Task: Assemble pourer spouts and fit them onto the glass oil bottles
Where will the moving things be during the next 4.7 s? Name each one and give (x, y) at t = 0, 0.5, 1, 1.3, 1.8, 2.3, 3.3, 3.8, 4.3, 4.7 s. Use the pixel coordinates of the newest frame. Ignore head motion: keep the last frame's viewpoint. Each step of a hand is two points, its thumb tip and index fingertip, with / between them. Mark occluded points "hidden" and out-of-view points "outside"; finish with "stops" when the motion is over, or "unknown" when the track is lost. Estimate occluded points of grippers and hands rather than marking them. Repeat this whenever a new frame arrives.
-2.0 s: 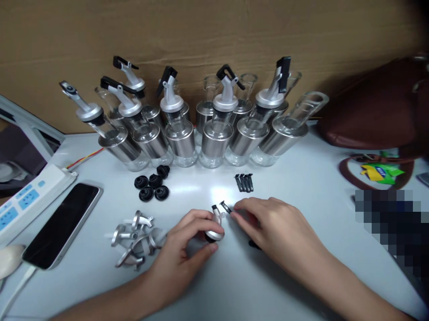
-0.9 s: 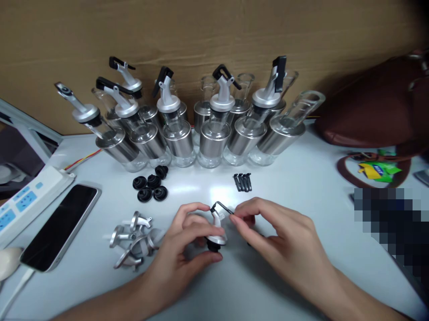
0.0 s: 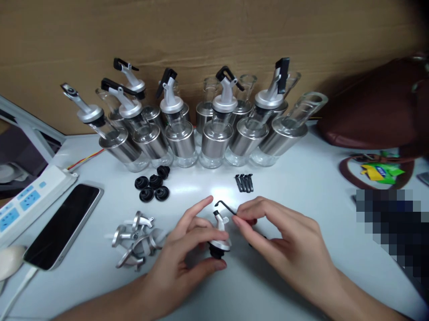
silver pourer spout with black stopper: (220, 238) (219, 239) (215, 242) (214, 243) (222, 251) (227, 269) (243, 219) (261, 232) (273, 231) (299, 237)
black spout lever: (225, 205) (226, 215) (216, 217) (213, 219) (222, 225) (232, 238) (254, 195) (268, 214) (262, 213) hidden
left hand: (220, 261)/(229, 238) (220, 261)/(227, 238) (222, 267)/(221, 245) (225, 271)/(221, 246) (223, 276)/(227, 258) (228, 293)/(240, 277) (219, 284)/(222, 246) (206, 267)/(216, 248) unknown
right hand: (239, 218)/(245, 232) (234, 226)/(233, 229) (223, 253)/(222, 232) (221, 249)/(223, 247) (225, 226)/(215, 238) (228, 254)/(214, 267) (249, 211)/(230, 220) (266, 202)/(284, 255) (254, 201)/(248, 219) (278, 210)/(288, 243)

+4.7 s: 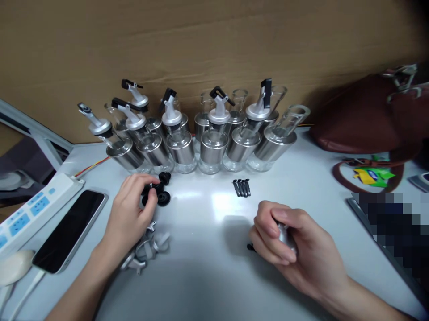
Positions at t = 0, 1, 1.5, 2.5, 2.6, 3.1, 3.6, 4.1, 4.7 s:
silver pourer spout with black stopper: (284, 235) (318, 229) (352, 246) (357, 282) (324, 254) hidden (212, 197) (213, 198) (194, 182)
black spout lever: hidden hidden hidden (337, 251) (336, 229) hidden (233, 158) (220, 164) (198, 152)
glass oil bottle with steel sleeve: hidden hidden hidden (233, 289) (222, 283) (211, 252) (211, 261) (213, 252) (189, 227)
left hand: (152, 189)/(159, 186) (156, 130)/(145, 90) (156, 103)/(177, 101) (222, 205)/(199, 179) (217, 222)/(201, 196) (233, 219)/(212, 173) (227, 221)/(214, 172) (232, 224)/(208, 182) (209, 200)/(187, 173)
right hand: (267, 211)/(276, 241) (286, 187)/(284, 211) (315, 181)/(294, 218) (279, 228)/(275, 213) (278, 235)/(284, 192) (252, 211)/(224, 185) (215, 219)/(200, 186) (216, 215)/(205, 201) (254, 209)/(236, 186)

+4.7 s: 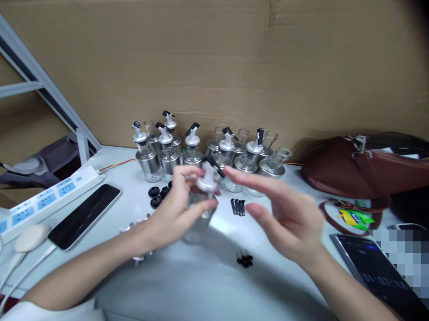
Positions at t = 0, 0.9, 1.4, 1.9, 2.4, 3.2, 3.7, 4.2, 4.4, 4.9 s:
silver pourer spout with black stopper: (208, 181) (195, 122) stops
black spout lever: (214, 164) (196, 115) stops
silver pourer spout body: (149, 245) (149, 245) (161, 235) (201, 250) (214, 234) (216, 238) (217, 239) (220, 242) (222, 245) (222, 245)
small black nozzle tip: hidden hidden hidden hidden hidden hidden (237, 247) (232, 229) stops
left hand: (214, 199)/(203, 177) (204, 155)/(196, 132) (169, 245)/(178, 220) (193, 263)/(210, 261) (204, 246)/(203, 248) (215, 262)/(223, 239) (214, 259)/(223, 238) (215, 261)/(227, 239) stops
right hand: (243, 202)/(234, 182) (361, 181)/(375, 149) (307, 189)/(305, 171) (258, 213)/(247, 207) (226, 232)/(219, 227) (240, 264)/(239, 253) (237, 248)/(240, 252) (227, 231)/(228, 229) (226, 233)/(232, 234) (231, 228)/(226, 231)

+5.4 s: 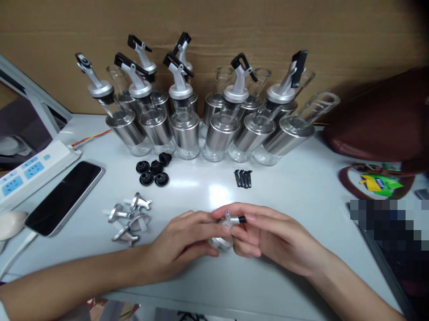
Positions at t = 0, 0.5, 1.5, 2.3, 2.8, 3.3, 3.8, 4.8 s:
silver pourer spout body: (225, 230) (225, 234) (239, 215) (242, 203) (231, 226) (228, 232) (225, 238) (219, 224)
small black nozzle tip: (242, 219) (237, 217) (259, 207) hidden hidden hidden hidden hidden
black rubber stopper: (165, 159) (165, 159) (166, 165) (199, 199) (212, 226) (213, 231) (211, 236) (214, 225)
left hand: (218, 250)/(238, 234) (223, 259)/(236, 233) (162, 166)/(167, 159) (183, 207)/(192, 199) (187, 230)/(205, 228) (195, 238)/(211, 228) (196, 241)/(205, 247) (210, 233)/(210, 219)
right hand: (243, 216)/(218, 217) (235, 212)/(222, 220) (260, 195)/(246, 208) (250, 194)/(243, 200) (240, 219)/(238, 225) (232, 228)/(237, 230) (223, 243)/(240, 242) (220, 220)/(218, 223)

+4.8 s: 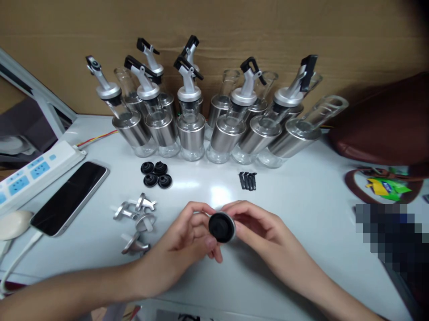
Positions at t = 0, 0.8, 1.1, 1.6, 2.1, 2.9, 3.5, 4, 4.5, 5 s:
silver pourer spout body: (225, 226) (221, 222) (218, 226) (217, 232) (217, 242) hidden hidden (220, 226) (215, 217) (214, 216)
black rubber stopper: (220, 227) (220, 230) (218, 235) (218, 242) (219, 252) (218, 264) (217, 264) (218, 237) (216, 233) (214, 231)
left hand: (217, 236)/(216, 221) (220, 243)/(213, 222) (223, 241)/(211, 228) (221, 245)/(209, 235) (225, 261)/(219, 246) (207, 289)/(234, 268) (208, 280)/(241, 273) (211, 249)/(227, 221) (215, 241)/(216, 220) (212, 238)/(220, 219)
right hand: (227, 222)/(224, 225) (222, 237)/(210, 224) (220, 238)/(209, 230) (216, 250)/(219, 243) (226, 269)/(225, 255) (228, 282)/(236, 268) (232, 283)/(238, 267) (220, 248)/(212, 231) (227, 236)/(220, 224) (235, 208)/(244, 187)

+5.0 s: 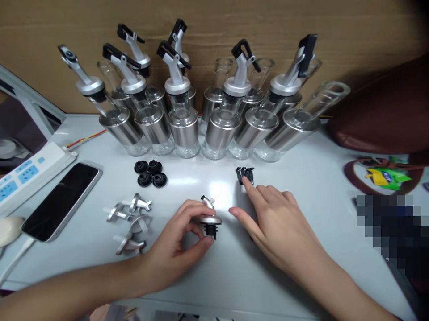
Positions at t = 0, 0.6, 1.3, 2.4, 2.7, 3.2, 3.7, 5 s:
silver pourer spout body: (210, 215) (211, 219) (219, 228) (214, 234) (214, 231) (217, 233) (217, 232) (215, 235)
small black nozzle tip: (203, 198) (205, 200) (215, 209) (208, 215) (207, 212) (211, 212) (213, 209) (209, 213)
black rubber stopper: (210, 230) (210, 233) (216, 245) (215, 256) (213, 251) (214, 250) (213, 249) (212, 257)
black spout lever: (239, 176) (236, 192) (224, 204) (218, 213) (216, 213) (221, 209) (224, 209) (218, 214)
left hand: (209, 238)/(216, 217) (209, 238)/(218, 222) (215, 249)/(231, 237) (213, 263)/(225, 241) (212, 258)/(225, 236) (210, 250)/(226, 241) (210, 250)/(226, 237) (214, 267)/(227, 243)
right hand: (231, 205)/(241, 183) (243, 200)/(241, 204) (236, 212)/(237, 222) (219, 245)/(231, 242) (214, 251)/(223, 238) (229, 221)/(227, 228) (232, 222)/(235, 233) (225, 229)/(218, 233)

